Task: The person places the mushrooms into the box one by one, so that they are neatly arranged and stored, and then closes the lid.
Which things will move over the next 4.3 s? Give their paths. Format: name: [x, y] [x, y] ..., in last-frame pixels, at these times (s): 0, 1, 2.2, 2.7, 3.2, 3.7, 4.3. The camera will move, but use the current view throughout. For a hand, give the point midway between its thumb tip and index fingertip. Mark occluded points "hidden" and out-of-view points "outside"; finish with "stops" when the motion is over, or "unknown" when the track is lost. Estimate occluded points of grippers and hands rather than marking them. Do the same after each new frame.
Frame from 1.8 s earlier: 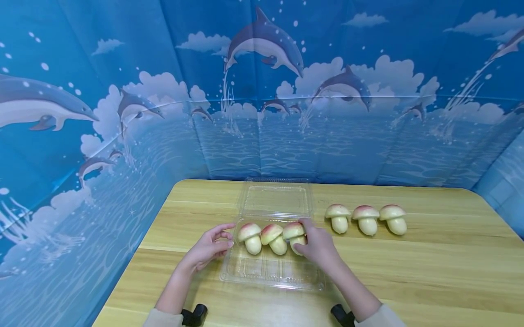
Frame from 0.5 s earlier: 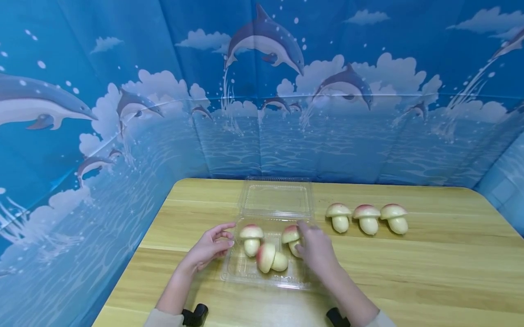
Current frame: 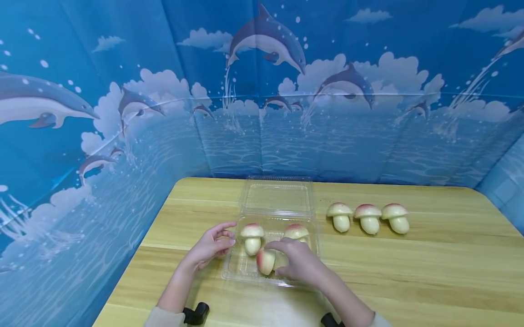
cream mushroom with pink cap: [269, 262] [270, 258] [276, 249] [275, 245] [275, 241] stops
right hand: [279, 259] [274, 267] [286, 255] [285, 246] [284, 243] [284, 242] [291, 241]

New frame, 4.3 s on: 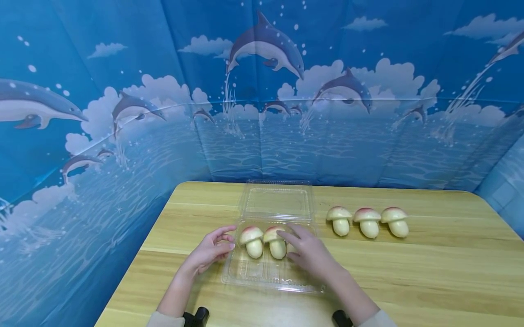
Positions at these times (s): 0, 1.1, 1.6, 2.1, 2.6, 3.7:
right hand: [291, 244] [353, 235] [376, 232] [403, 226] [416, 221] [411, 218]

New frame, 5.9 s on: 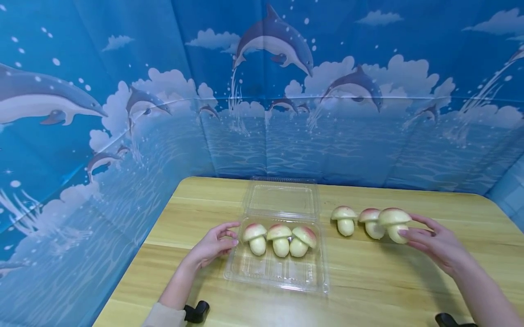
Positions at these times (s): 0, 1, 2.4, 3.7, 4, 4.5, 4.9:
cream mushroom with pink cap: [395, 224] [344, 231] [271, 257] [253, 262] stops
right hand: [414, 223] [360, 231] [284, 255] [265, 259] stops

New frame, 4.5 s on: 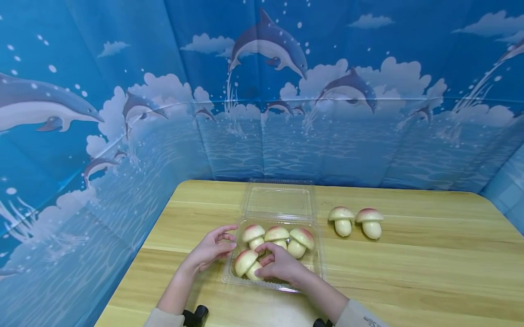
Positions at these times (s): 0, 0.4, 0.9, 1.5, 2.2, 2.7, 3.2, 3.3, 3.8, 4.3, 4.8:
right hand: [262, 264] [262, 264] [265, 263] [276, 260] [305, 249] [343, 239] [376, 236] [381, 235] [391, 233] [392, 229] [390, 227]

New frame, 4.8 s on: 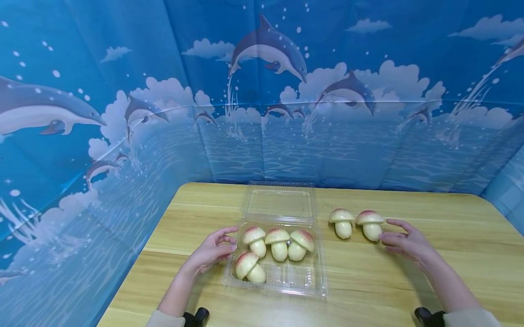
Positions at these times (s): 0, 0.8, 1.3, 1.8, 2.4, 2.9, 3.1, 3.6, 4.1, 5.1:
cream mushroom with pink cap: [371, 225] [370, 225] [370, 225] [370, 226] [371, 226] [372, 231] [371, 231] [368, 231] [357, 236] [302, 250]
right hand: [390, 229] [387, 225] [383, 223] [384, 223] [385, 225] [387, 229] [386, 230] [381, 230] [371, 234] [316, 246]

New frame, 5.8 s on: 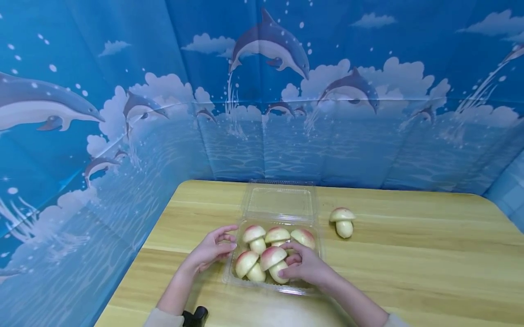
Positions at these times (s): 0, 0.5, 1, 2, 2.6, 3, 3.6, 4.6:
right hand: [287, 260] [288, 266] [289, 269] [292, 265] [328, 239] [357, 226] [365, 225] [356, 218]

